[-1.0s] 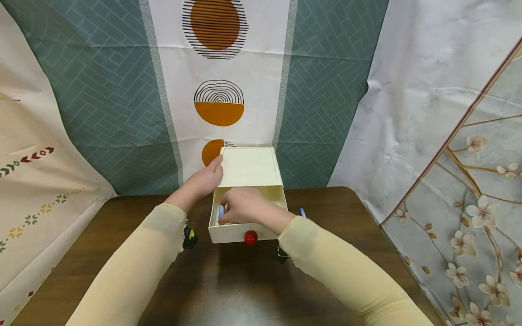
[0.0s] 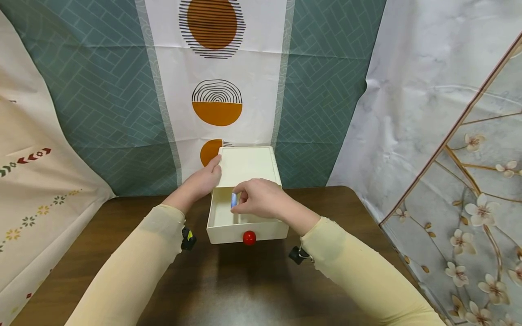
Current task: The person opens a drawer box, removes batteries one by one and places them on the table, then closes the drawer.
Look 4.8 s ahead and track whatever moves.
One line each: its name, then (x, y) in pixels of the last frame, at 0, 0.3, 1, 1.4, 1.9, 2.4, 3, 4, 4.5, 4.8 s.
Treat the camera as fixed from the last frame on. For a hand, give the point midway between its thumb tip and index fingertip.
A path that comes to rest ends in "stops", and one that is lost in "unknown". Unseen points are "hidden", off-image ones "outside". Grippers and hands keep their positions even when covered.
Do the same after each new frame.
blue battery: (234, 201) (241, 200) (262, 193) (272, 189) (288, 189) (304, 195) (311, 204) (315, 212) stops
right hand: (231, 209) (239, 206) (260, 196) (269, 191) (286, 191) (302, 197) (309, 204) (314, 212) stops

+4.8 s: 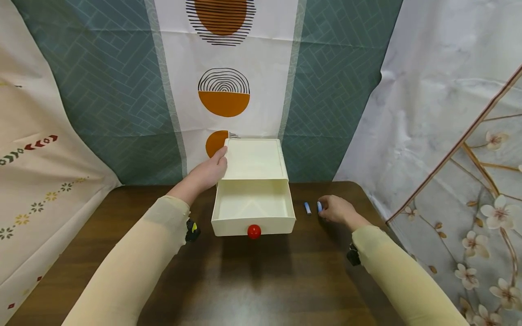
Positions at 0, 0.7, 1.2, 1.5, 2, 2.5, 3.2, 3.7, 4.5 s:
right hand: (318, 207) (315, 207) (312, 207) (311, 208) (309, 208) (312, 208) (307, 197) (297, 200) (278, 217)

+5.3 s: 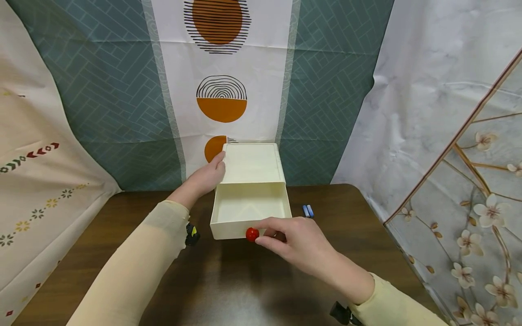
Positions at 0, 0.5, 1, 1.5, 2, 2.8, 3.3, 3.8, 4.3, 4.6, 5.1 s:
cream drawer with red knob: (251, 223) (252, 223) (252, 222) (252, 222) (251, 220) (251, 203) (250, 194) stops
right hand: (252, 238) (248, 241) (248, 239) (248, 239) (248, 235) (246, 216) (246, 204) (246, 199) stops

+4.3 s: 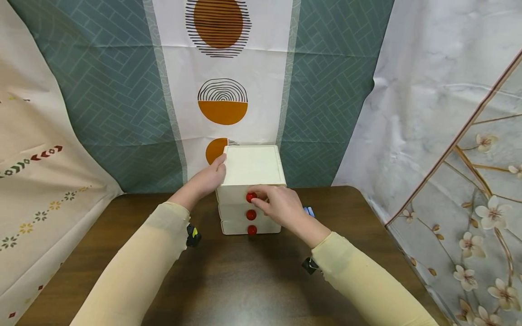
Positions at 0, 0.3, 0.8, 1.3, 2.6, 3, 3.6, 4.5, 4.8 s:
right hand: (246, 198) (246, 198) (246, 200) (247, 211) (247, 218) (247, 217) (247, 218) (246, 227) (246, 231)

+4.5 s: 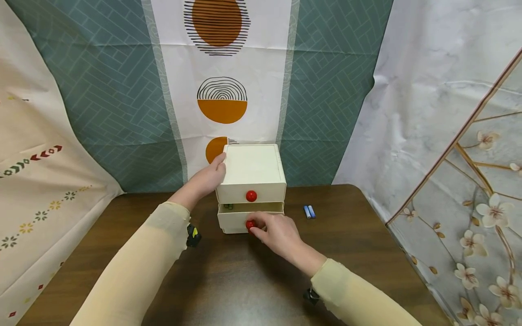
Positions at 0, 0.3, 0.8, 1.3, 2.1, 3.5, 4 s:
cream drawer with red knob: (251, 216) (250, 219) (250, 226) (250, 231) (251, 238) (252, 243) (252, 243)
right hand: (246, 226) (246, 230) (246, 238) (246, 243) (248, 252) (250, 257) (249, 247)

